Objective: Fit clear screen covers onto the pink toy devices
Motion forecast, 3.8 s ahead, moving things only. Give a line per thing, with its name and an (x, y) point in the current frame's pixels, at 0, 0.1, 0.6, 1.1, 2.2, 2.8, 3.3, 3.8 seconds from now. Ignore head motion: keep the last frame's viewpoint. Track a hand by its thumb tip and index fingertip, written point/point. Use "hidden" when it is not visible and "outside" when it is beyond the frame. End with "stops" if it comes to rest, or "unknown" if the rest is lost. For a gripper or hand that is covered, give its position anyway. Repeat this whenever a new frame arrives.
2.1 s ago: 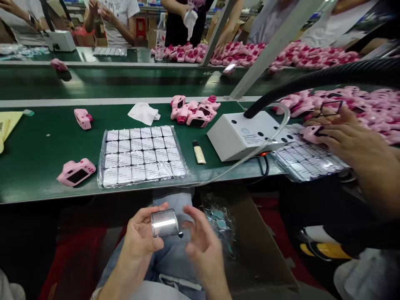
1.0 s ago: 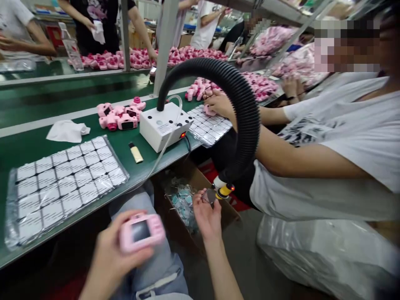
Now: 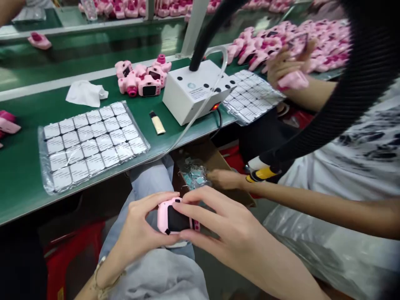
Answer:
pink toy camera: (177, 217) (168, 217) (74, 224) (41, 207) (73, 183) (95, 81) (104, 89) (104, 89)
pink toy camera: (7, 122) (7, 122) (7, 122) (7, 122) (7, 122) (7, 122) (16, 112) (67, 93)
pink toy camera: hidden hidden outside outside outside outside (16, 127) (83, 89)
clear black-edged screen cover: (178, 218) (168, 219) (79, 225) (45, 207) (71, 185) hidden hidden hidden
white wiping cloth: (86, 92) (86, 92) (86, 92) (74, 128) (145, 113) stops
left hand: (180, 229)/(178, 196) (173, 230)/(170, 197) (100, 230)/(87, 202) (59, 207)/(33, 193) (82, 187)/(55, 166) (17, 128)/(14, 118) (27, 136)/outside (92, 98)/(80, 72)
right hand: (182, 224)/(173, 210) (171, 225)/(163, 211) (58, 210)/(61, 194) (41, 132)/(56, 136) (91, 173)/(76, 140) (99, 91)/(93, 80) (18, 116)/(2, 110) (85, 121)/(52, 67)

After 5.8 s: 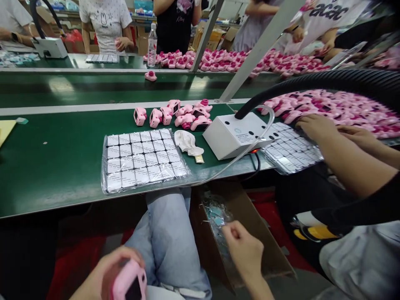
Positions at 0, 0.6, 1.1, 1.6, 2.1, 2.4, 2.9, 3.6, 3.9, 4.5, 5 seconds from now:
clear black-edged screen cover: hidden hidden hidden hidden hidden (164, 154) (170, 207) (160, 219) (180, 246) (203, 267) (214, 274)
light blue backing film: hidden hidden hidden hidden hidden (164, 154) (172, 185) (195, 276) (235, 256) (229, 277) (252, 282)
right hand: (221, 226)/(220, 237) (166, 162)/(171, 167) (146, 148)/(150, 148) (146, 146)/(149, 148) unknown

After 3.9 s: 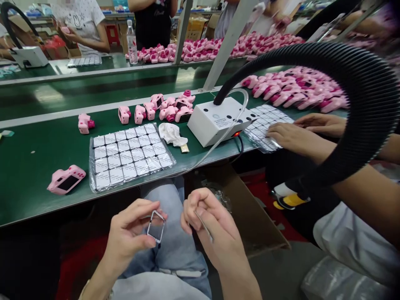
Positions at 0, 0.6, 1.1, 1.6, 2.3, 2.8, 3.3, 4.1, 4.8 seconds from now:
clear black-edged screen cover: (156, 227) (176, 241) (187, 247) (191, 259) (184, 273) (183, 271) (185, 271) (173, 285) (159, 244)
light blue backing film: (206, 229) (199, 247) (221, 249) (219, 268) (214, 264) (211, 261) (218, 269) (249, 239) hidden
left hand: (157, 244)/(157, 205) (184, 277)/(178, 226) (196, 286)/(185, 228) (202, 299)/(191, 237) (184, 269)/(193, 249) (182, 265)/(192, 253) (184, 274)/(190, 251) outside/(190, 285) (163, 262)/(145, 230)
right hand: (192, 200)/(190, 209) (184, 229)/(183, 240) (201, 233)/(205, 245) (194, 242)/(187, 239) (193, 246)/(187, 249) (191, 246)/(190, 258) (193, 244)/(190, 248) (237, 206)/(235, 219) (160, 260)/(151, 219)

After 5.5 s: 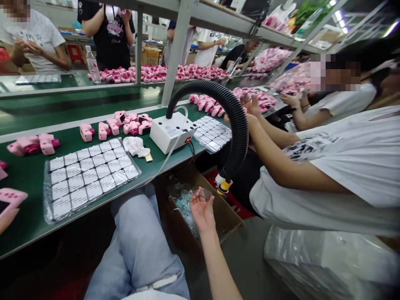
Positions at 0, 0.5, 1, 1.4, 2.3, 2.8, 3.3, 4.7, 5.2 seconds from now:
pink toy camera: (152, 201) (210, 194) (177, 241) (148, 266) (89, 266) (70, 260) (107, 241) (71, 136) (85, 127)
pink toy camera: hidden hidden hidden hidden hidden (24, 158) (24, 158) (24, 158) (28, 170)
clear black-edged screen cover: (204, 195) (231, 229) (199, 247) (145, 269) (89, 266) (66, 264) hidden hidden hidden
white wiping cloth: (136, 147) (136, 147) (136, 147) (136, 147) (136, 147) (125, 145) (92, 261) (109, 172) (109, 172)
right hand: (212, 192)/(202, 189) (241, 222)/(223, 214) (199, 261)/(195, 239) (145, 285)/(142, 260) (67, 299)/(82, 259) (121, 149)/(122, 151) (85, 258)/(88, 227) (66, 138)/(73, 136) (65, 160)/(51, 142)

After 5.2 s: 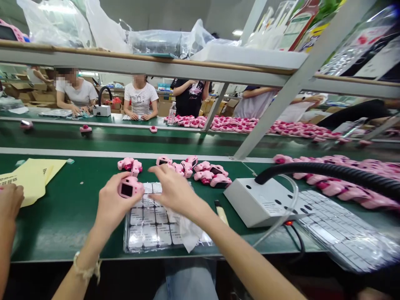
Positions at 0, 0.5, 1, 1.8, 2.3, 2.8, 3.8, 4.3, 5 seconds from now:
pink toy camera: (130, 189) (184, 294) outside outside (123, 281) (107, 221) stops
white wiping cloth: (188, 229) (188, 229) (188, 229) (188, 229) (188, 229) (188, 202) (221, 202) stops
left hand: (142, 185)/(135, 176) outside/(176, 257) outside outside outside/(115, 266) (108, 235)/(100, 220) (158, 206)/(157, 201) (152, 204)/(149, 201) (155, 197)/(163, 199)
right hand: (153, 190)/(149, 171) outside/(203, 299) outside outside outside (200, 198)/(190, 193) (154, 186)/(156, 186) (135, 187)/(138, 192) (166, 197)/(158, 191)

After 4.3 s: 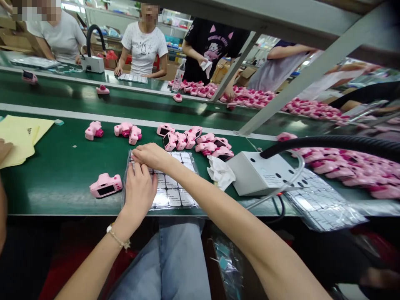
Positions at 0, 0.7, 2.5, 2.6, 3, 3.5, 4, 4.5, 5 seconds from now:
pink toy camera: (106, 186) (106, 186) (106, 186) (106, 186) (106, 186) (198, 240) outside outside outside
clear black-edged screen cover: hidden (164, 169) (207, 277) (204, 281) (281, 297) (294, 291) outside outside outside
left hand: (153, 173)/(149, 169) (160, 164)/(167, 167) outside/(194, 252) outside/(191, 261) (116, 201)/(110, 180) unknown
right hand: (136, 156)/(139, 160) (171, 165)/(162, 159) outside/(203, 257) outside/(191, 252) outside/(276, 284) outside/(278, 271) outside outside outside

